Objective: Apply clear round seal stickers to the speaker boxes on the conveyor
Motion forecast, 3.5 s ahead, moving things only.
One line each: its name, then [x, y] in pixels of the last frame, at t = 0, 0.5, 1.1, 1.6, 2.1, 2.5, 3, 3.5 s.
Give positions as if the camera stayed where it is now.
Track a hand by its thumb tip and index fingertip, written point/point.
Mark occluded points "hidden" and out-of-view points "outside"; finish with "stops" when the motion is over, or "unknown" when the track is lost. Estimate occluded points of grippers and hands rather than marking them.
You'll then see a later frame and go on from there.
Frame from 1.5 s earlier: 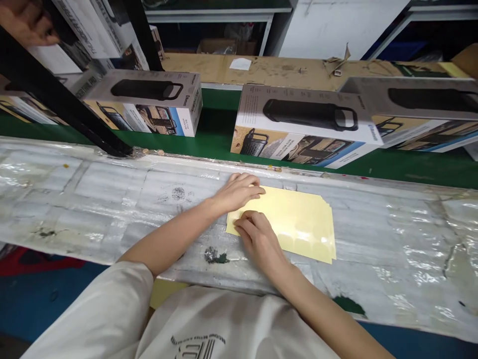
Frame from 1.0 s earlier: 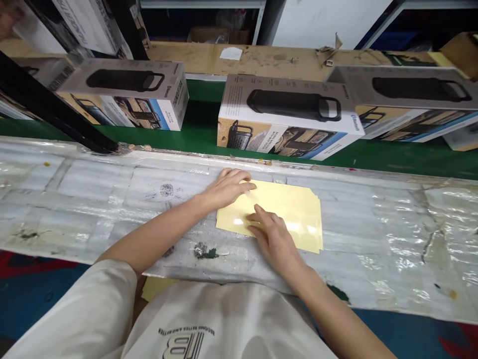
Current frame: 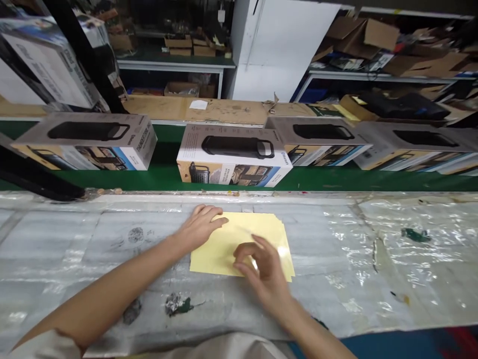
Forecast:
speaker box: [233, 156] [234, 152] [227, 151] [206, 153] [194, 158] [177, 150] stops
left hand: [213, 223]/[226, 223] [222, 170]/[226, 156] [220, 170]/[222, 158] [178, 149]/[180, 141] [173, 152]/[173, 144] [162, 139]/[161, 131] [149, 129]/[150, 123] [168, 119]/[178, 123]
right hand: [241, 257]/[251, 232] [237, 169]/[230, 145] [224, 165]/[232, 128] [180, 134]/[184, 131] [159, 142]/[154, 131] [156, 134]/[154, 121] [150, 128]/[150, 111] [169, 117]/[177, 79]

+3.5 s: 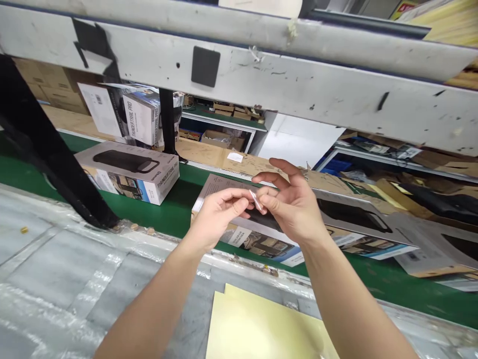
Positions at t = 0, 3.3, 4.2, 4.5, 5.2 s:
speaker box: [250, 223] [250, 223] [217, 216] [210, 215] [204, 214]
right hand: [259, 198]/[268, 162] outside [191, 187]/[186, 176] [176, 181]/[170, 171] [175, 178]/[165, 168]

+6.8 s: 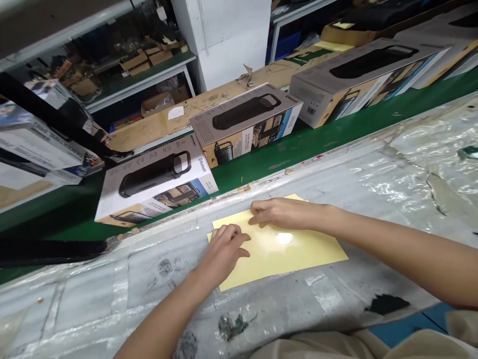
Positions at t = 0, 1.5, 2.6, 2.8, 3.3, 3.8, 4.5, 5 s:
speaker box: [155, 179] [155, 179] [155, 179] [155, 179] [145, 196] [141, 198] [130, 196] [111, 201]
left hand: [246, 250]/[249, 241] [238, 248]/[263, 247] [238, 257]/[257, 254] [139, 187]/[155, 178] [125, 168]/[134, 167] [121, 170]/[130, 169] [126, 170]/[129, 168] [176, 172]/[159, 152]
right hand: [259, 218]/[254, 226] [284, 260]/[260, 237] unknown

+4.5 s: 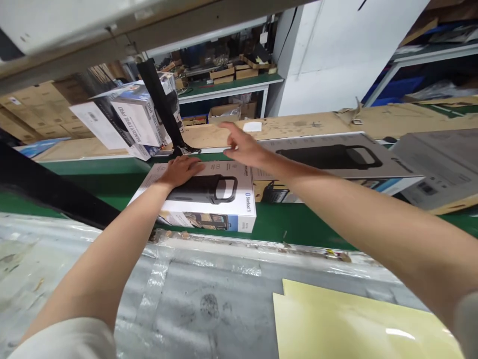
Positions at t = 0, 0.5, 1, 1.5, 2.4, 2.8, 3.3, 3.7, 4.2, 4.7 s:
speaker box: [198, 194] [187, 196] [164, 189] [157, 192] [153, 189] [169, 191] stops
speaker box: [332, 168] [332, 168] [332, 168] [332, 168] [332, 168] [291, 167] [429, 186] [456, 202] outside outside
yellow sticker sheets: [358, 327] [358, 327] [358, 327] [358, 327] [358, 327] [358, 327] [358, 327] [358, 327] outside outside
left hand: [199, 165]/[199, 162] [255, 190]/[238, 159] [212, 189]/[204, 168] [205, 188]/[194, 165] [197, 185]/[201, 179] [264, 160]/[252, 161] [336, 181]/[315, 174] unknown
right hand: [223, 154]/[215, 131] [263, 178]/[271, 173] [210, 171]/[218, 163] [198, 176]/[207, 165] [214, 212]/[228, 213] [331, 202]/[338, 171] [432, 220]/[459, 186] [435, 283]/[450, 235] outside/[457, 327] outside

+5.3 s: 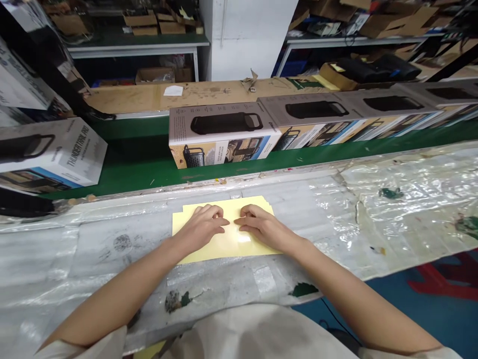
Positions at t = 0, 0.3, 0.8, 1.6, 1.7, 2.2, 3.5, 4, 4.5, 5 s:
speaker box: [223, 134] [223, 134] [223, 134] [223, 134] [223, 134] [223, 134] [194, 134] [177, 138] [172, 140] [176, 140]
left hand: [222, 227]/[227, 226] [217, 225]/[231, 231] [224, 229]/[229, 235] [224, 231]/[228, 234] [223, 231]/[228, 235] [221, 235]/[226, 241] [189, 150]/[188, 140] [142, 135]/[145, 129] [137, 136]/[140, 130] [133, 137]/[136, 132]
right hand: [240, 225]/[234, 225] [254, 219]/[255, 223] [253, 241]/[235, 228] [255, 248]/[238, 235] [255, 248]/[238, 236] [266, 227]/[274, 199] [197, 133]/[194, 97] [126, 123]/[131, 119] [128, 134]/[129, 127] [138, 123]/[132, 120]

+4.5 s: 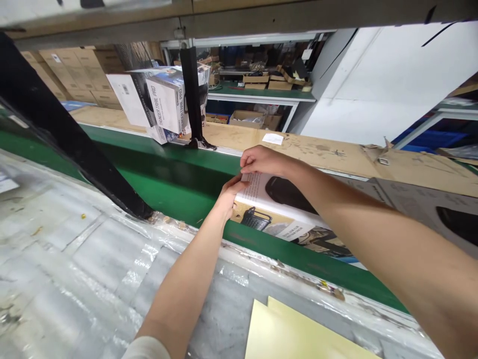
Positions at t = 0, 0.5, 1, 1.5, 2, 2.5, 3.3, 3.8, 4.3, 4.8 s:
speaker box: [302, 211] [299, 208] [292, 203] [377, 238] stops
yellow sticker sheets: [302, 337] [302, 337] [302, 337] [302, 337] [302, 337] [302, 337] [302, 337] outside outside outside
left hand: [251, 183]/[251, 174] [245, 182]/[245, 175] [245, 173]/[238, 170] [343, 251]/[333, 238] outside outside outside outside outside outside
right hand: [237, 174]/[242, 169] [247, 164]/[242, 159] [253, 162]/[270, 166] outside outside unknown

